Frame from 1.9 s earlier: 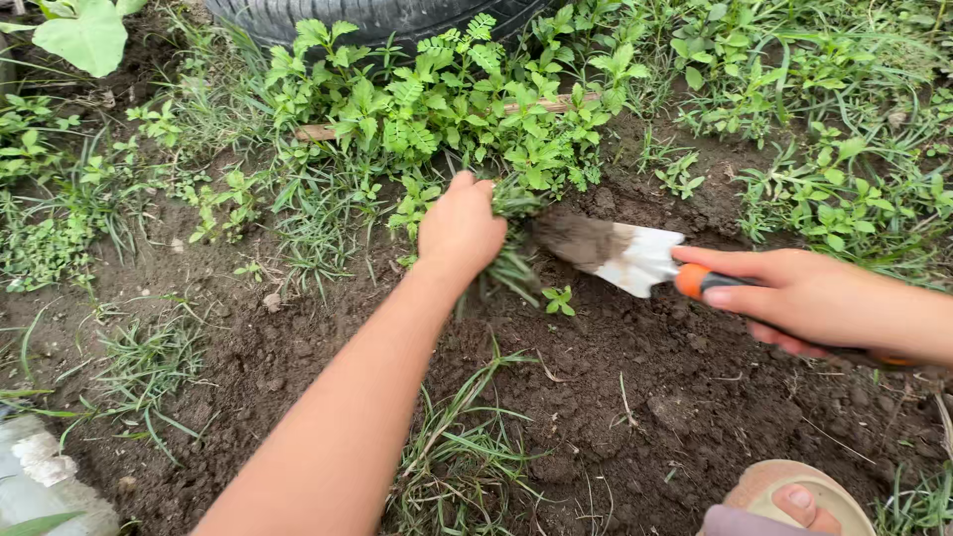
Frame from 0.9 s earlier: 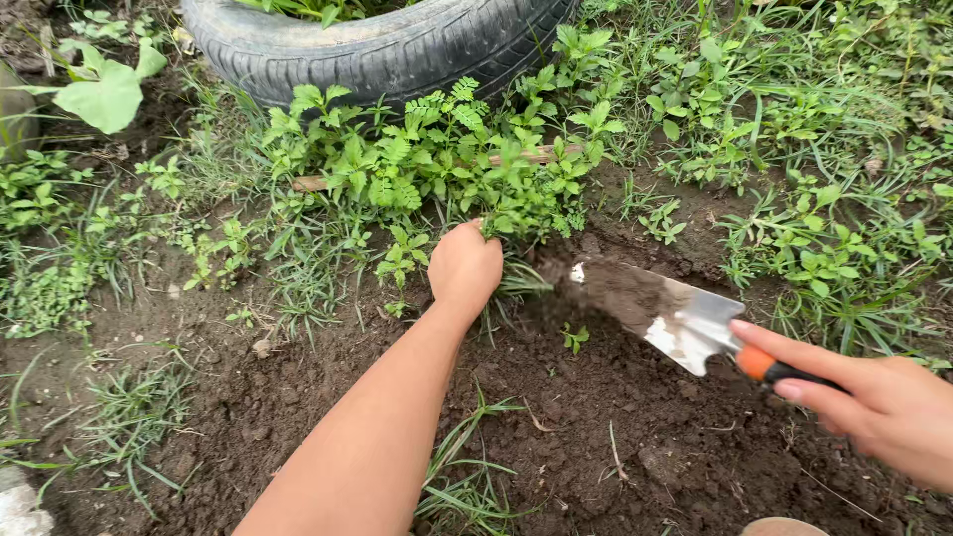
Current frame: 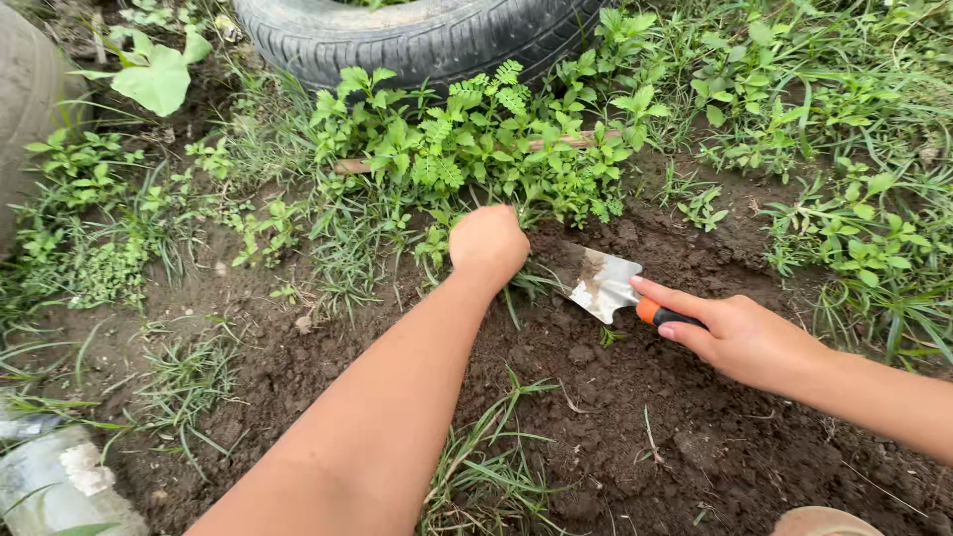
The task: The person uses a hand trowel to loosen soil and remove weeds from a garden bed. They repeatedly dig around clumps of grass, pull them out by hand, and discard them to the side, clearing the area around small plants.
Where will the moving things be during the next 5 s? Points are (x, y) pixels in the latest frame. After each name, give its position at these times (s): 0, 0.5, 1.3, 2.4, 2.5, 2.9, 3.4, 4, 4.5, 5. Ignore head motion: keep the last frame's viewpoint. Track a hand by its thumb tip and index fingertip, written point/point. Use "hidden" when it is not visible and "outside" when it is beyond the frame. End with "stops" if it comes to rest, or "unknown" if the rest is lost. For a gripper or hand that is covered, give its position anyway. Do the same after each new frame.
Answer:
hand trowel with orange and black handle: (633, 301) (730, 315) (718, 295) (586, 323) (585, 331) (605, 296) (704, 298) (693, 271) (609, 268) (693, 299)
bunch of grass and leafy weeds: (521, 268) (526, 259) (539, 268) (470, 282) (454, 320) (479, 274) (455, 270) (484, 249) (488, 354) (493, 292)
left hand: (501, 238)/(499, 236) (517, 242)/(507, 246) (530, 257)/(527, 268) (462, 283)/(457, 276) (442, 305)/(441, 288) (486, 258)/(449, 243) (456, 256)/(438, 240) (470, 221)/(456, 211) (483, 333)/(489, 309) (492, 261)/(472, 256)
right hand: (657, 332)/(633, 281) (793, 348)/(746, 294) (776, 318)/(740, 279) (618, 354)/(584, 304) (622, 359)/(580, 308) (637, 318)/(616, 282) (756, 326)/(729, 284) (723, 291)/(696, 254) (650, 293)/(629, 246) (738, 332)/(725, 291)

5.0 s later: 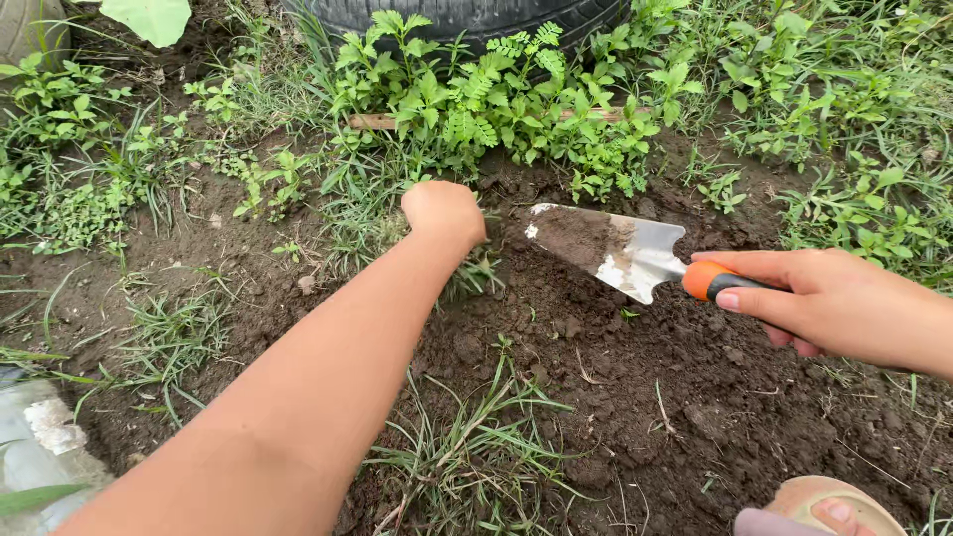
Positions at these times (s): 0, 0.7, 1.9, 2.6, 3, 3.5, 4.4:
hand trowel with orange and black handle: (673, 270) (678, 300) (609, 316) (589, 307) (483, 330) (472, 321) (539, 300)
bunch of grass and leafy weeds: (471, 265) (517, 342) (526, 444) stops
left hand: (472, 232)/(451, 227) (526, 282)/(518, 281) (479, 323)/(464, 313) (400, 268)/(374, 281) (404, 283)/(398, 287) (397, 289)/(397, 288) (378, 267)/(378, 272)
right hand: (716, 300)/(702, 263) (720, 334)/(707, 293) (657, 358)/(630, 318) (626, 324)/(609, 292) (509, 349)/(494, 310) (505, 339)/(483, 297) (606, 347)/(582, 292)

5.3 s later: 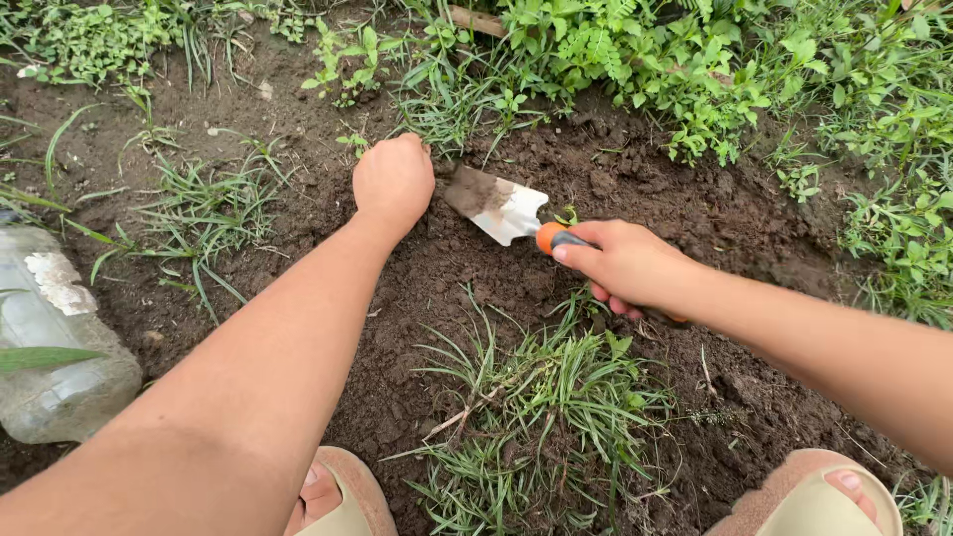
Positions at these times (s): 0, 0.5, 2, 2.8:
hand trowel with orange and black handle: (532, 228) (583, 224) (623, 220) (639, 188)
small grass tuft with soil: (433, 159) (420, 199) hidden hidden
left hand: (425, 146)/(417, 155) (418, 172)/(412, 178) (430, 118)/(415, 125) (447, 114)/(394, 93)
right hand: (556, 253)/(558, 254) (625, 263)/(623, 227) (655, 242)/(644, 226) (665, 210)/(654, 201)

